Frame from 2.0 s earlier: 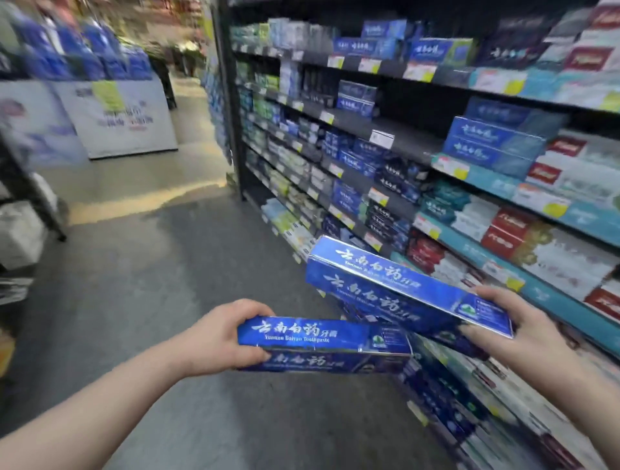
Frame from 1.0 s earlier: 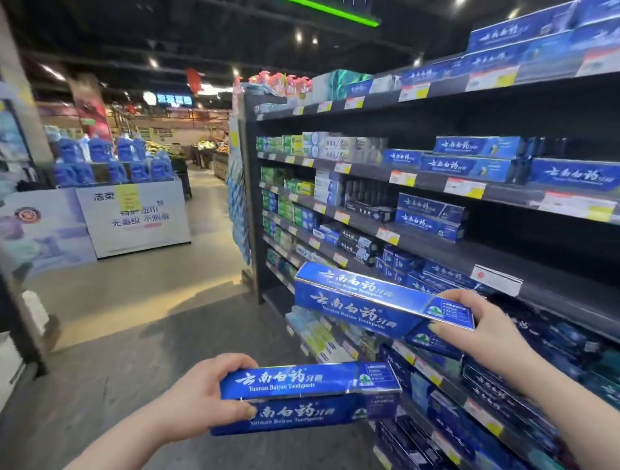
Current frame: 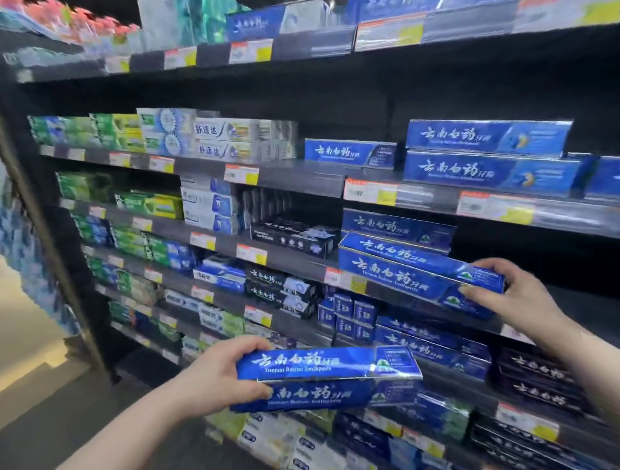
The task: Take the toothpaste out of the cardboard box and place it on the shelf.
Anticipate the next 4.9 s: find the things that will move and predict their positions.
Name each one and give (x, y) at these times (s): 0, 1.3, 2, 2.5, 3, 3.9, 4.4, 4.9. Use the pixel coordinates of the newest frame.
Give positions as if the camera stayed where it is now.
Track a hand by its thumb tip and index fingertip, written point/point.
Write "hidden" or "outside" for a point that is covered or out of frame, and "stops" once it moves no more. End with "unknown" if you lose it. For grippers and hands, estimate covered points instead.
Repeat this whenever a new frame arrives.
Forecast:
blue Yunnan Baiyao toothpaste box: (418, 274) (365, 245) (365, 245) (369, 247) (376, 250) (382, 254) (382, 256) (375, 254)
blue Yunnan Baiyao toothpaste box: (327, 378) (369, 232) (385, 236) (388, 236) (390, 235) (391, 234) (391, 234) (381, 233)
left hand: (273, 394)/(280, 352) (332, 235)/(342, 221) (352, 227)/(349, 208) (346, 243)/(333, 243) (347, 240)/(335, 243) (346, 243)/(336, 239) (347, 244)/(337, 234) (378, 304)/(384, 288)
right hand: (458, 288)/(464, 272) (479, 277)/(486, 269) (443, 273)/(458, 261) (434, 259)/(432, 258) (437, 260)/(436, 267) (437, 259)/(437, 265) (436, 260)/(441, 257) (464, 327)/(495, 314)

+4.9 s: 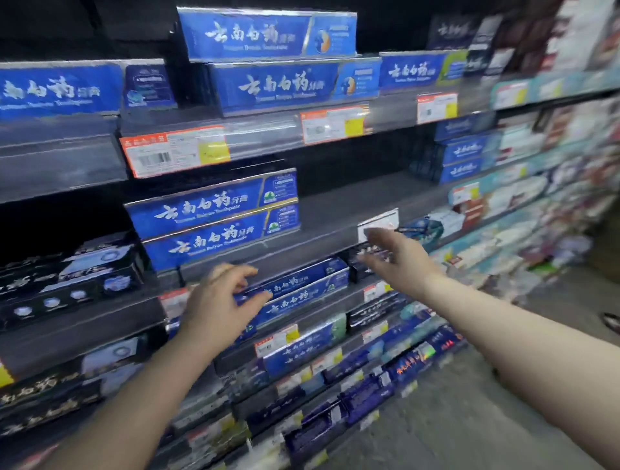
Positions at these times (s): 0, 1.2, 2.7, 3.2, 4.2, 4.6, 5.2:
blue Yunnan Baiyao toothpaste box: hidden (573, 383) (573, 383) (573, 383) (570, 383) (568, 376) (569, 351)
left hand: (268, 292)/(257, 269) outside outside (613, 325)/(592, 325) (566, 374)/(550, 368) (548, 368)/(533, 362) (525, 369)/(506, 357)
right hand: (357, 256)/(363, 228) outside outside outside/(609, 314) (585, 376)/(561, 369) (582, 369)/(562, 363) (587, 352)/(574, 342)

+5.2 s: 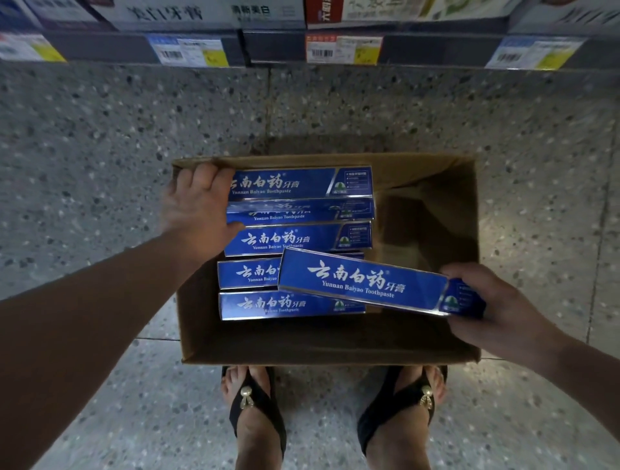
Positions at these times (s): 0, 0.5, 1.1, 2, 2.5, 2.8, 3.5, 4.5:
blue Yunnan Baiyao toothpaste box: (295, 184) (297, 199) hidden hidden hidden hidden hidden hidden
left hand: (242, 220)/(226, 165) (244, 225)/(232, 186) unknown

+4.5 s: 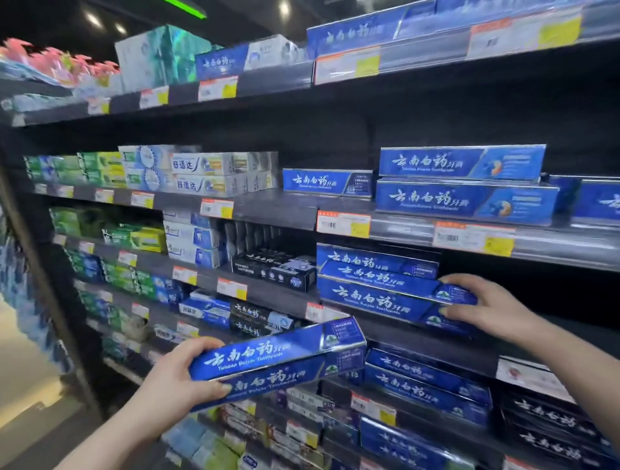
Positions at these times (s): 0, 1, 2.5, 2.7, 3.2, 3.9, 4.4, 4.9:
blue Yunnan Baiyao toothpaste box: (395, 295) (369, 295) (362, 299) (364, 300) (365, 300) (369, 294) (367, 292) (354, 288)
blue Yunnan Baiyao toothpaste box: (278, 361) (296, 325) (368, 270) (366, 271) (368, 271) (371, 264) (370, 264) (356, 263)
left hand: (235, 394)/(228, 351) (259, 340)/(263, 309) (335, 267)/(336, 245) (330, 266)/(321, 235) (322, 273)/(318, 269) (327, 269)/(322, 266) (325, 271)/(317, 257) (339, 331)/(345, 314)
right hand: (442, 314)/(435, 286) (409, 304)/(418, 278) (427, 318)/(449, 294) (413, 308)/(416, 294) (416, 298)/(422, 304) (418, 290)/(422, 293) (417, 293)/(428, 284) (423, 364)/(456, 341)

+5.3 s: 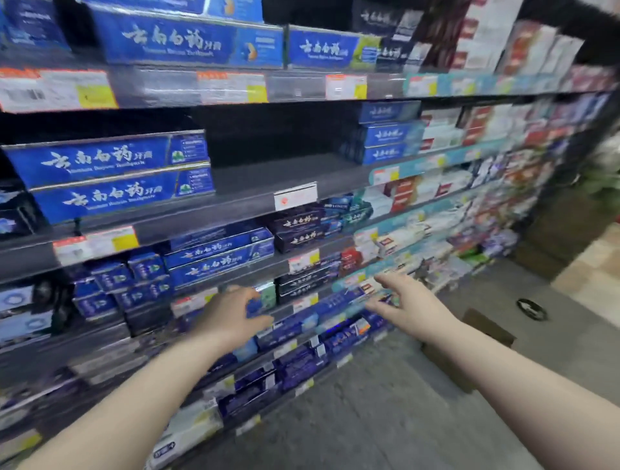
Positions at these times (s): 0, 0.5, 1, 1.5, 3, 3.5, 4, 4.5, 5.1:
blue Yunnan Baiyao toothpaste box: hidden (478, 361) (478, 361) (478, 361) (478, 361) (478, 361) (478, 363) (492, 341) (482, 325)
left hand: (275, 312)/(261, 291) (517, 392)/(487, 372) (581, 383)/(549, 360) (599, 321)/(578, 314) (513, 320)/(499, 318) (486, 349)/(477, 346) (479, 359)/(468, 354) (467, 358)/(458, 354) (469, 363)/(456, 355)
right hand: (362, 302)/(372, 273) outside outside outside (520, 309)/(513, 309) (494, 348)/(480, 345) (489, 357)/(473, 350) (506, 340)/(492, 333) (498, 330)/(489, 320)

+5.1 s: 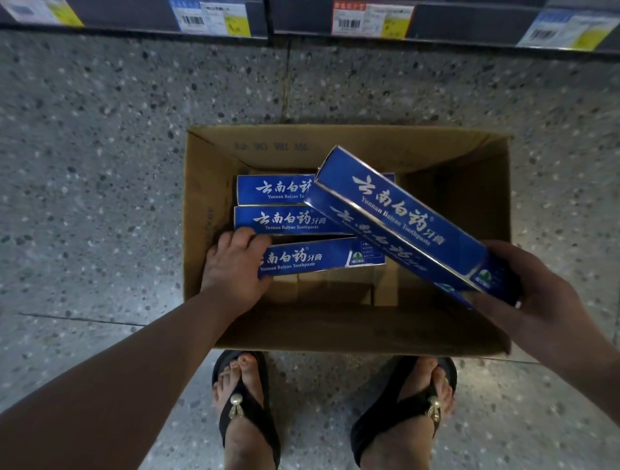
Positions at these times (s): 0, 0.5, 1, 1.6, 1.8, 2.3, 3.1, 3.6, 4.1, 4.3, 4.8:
blue Yunnan Baiyao toothpaste box: (312, 256) (289, 312) hidden hidden hidden hidden hidden hidden hidden hidden hidden
left hand: (274, 271)/(270, 230) (162, 449)/(164, 299) unknown

